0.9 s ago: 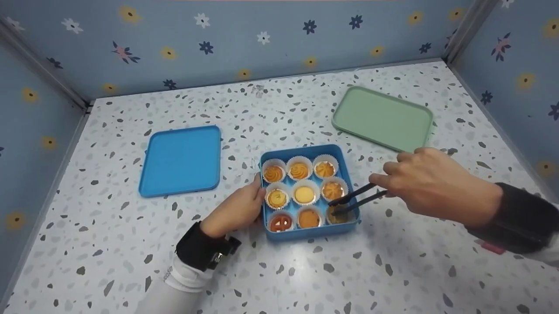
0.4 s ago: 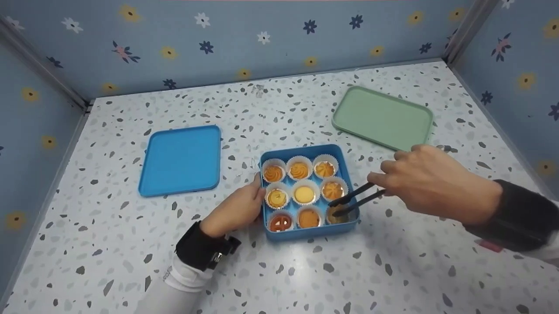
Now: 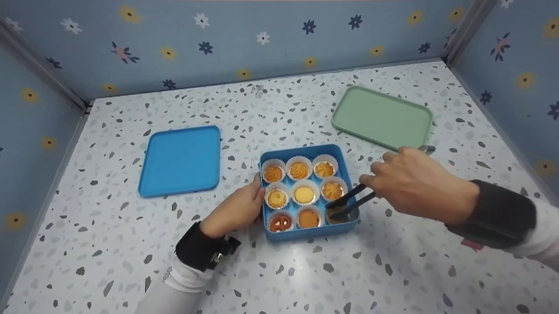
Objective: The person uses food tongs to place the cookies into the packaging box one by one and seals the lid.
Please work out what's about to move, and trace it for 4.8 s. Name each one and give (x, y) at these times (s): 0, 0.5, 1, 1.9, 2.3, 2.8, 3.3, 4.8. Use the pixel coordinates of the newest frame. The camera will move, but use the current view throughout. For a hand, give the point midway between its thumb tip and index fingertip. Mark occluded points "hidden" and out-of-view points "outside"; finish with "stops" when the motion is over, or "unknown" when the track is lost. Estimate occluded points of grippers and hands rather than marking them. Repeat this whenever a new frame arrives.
black-tipped metal food tongs: (376, 185) (401, 143) (423, 113) (452, 115) (449, 115) (452, 119) stops
right hand: (373, 182) (384, 143) (415, 107) (446, 120) (442, 121) (441, 94) (379, 101) (333, 163)

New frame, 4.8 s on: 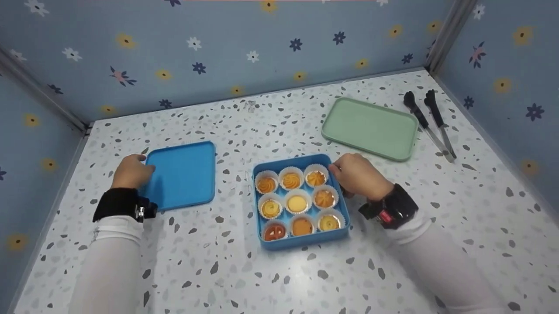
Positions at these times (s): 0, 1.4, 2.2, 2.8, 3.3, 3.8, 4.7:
blue square box lid: hidden (188, 169) (233, 127) (283, 163) (287, 167) (300, 190) (299, 196)
right hand: (323, 172) (323, 170) (318, 148) (316, 142) (322, 142) (326, 167) (327, 176)

